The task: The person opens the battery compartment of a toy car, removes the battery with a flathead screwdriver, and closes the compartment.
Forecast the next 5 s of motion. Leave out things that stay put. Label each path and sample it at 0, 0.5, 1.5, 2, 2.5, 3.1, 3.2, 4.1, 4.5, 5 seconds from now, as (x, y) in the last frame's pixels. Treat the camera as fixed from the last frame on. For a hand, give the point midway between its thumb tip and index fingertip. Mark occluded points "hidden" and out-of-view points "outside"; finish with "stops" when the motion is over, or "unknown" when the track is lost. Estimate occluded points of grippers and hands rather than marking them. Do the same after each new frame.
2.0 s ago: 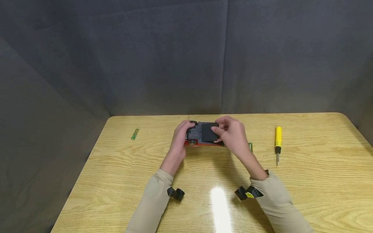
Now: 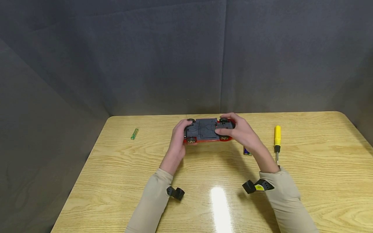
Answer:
red toy car: (209, 130) (208, 130) (209, 131) (209, 130) (210, 128) (211, 125) (212, 125) stops
left hand: (193, 122) (193, 122) (193, 122) (193, 122) (195, 119) (201, 118) (203, 119) (214, 130) (217, 131) (217, 131)
right hand: (217, 123) (217, 123) (218, 123) (218, 122) (223, 120) (224, 121) (224, 121) (230, 116) (224, 117) (221, 117)

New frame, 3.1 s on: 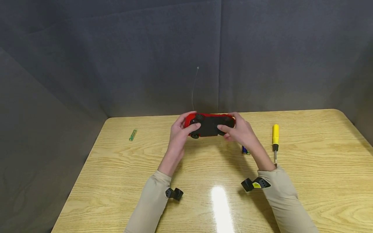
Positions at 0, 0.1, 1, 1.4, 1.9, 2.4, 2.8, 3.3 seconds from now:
left hand: (198, 118) (201, 120) (212, 130) (214, 131) (215, 130) (211, 124) (207, 121) (206, 121)
right hand: (222, 120) (222, 121) (228, 115) (222, 117) (219, 117) (221, 115) stops

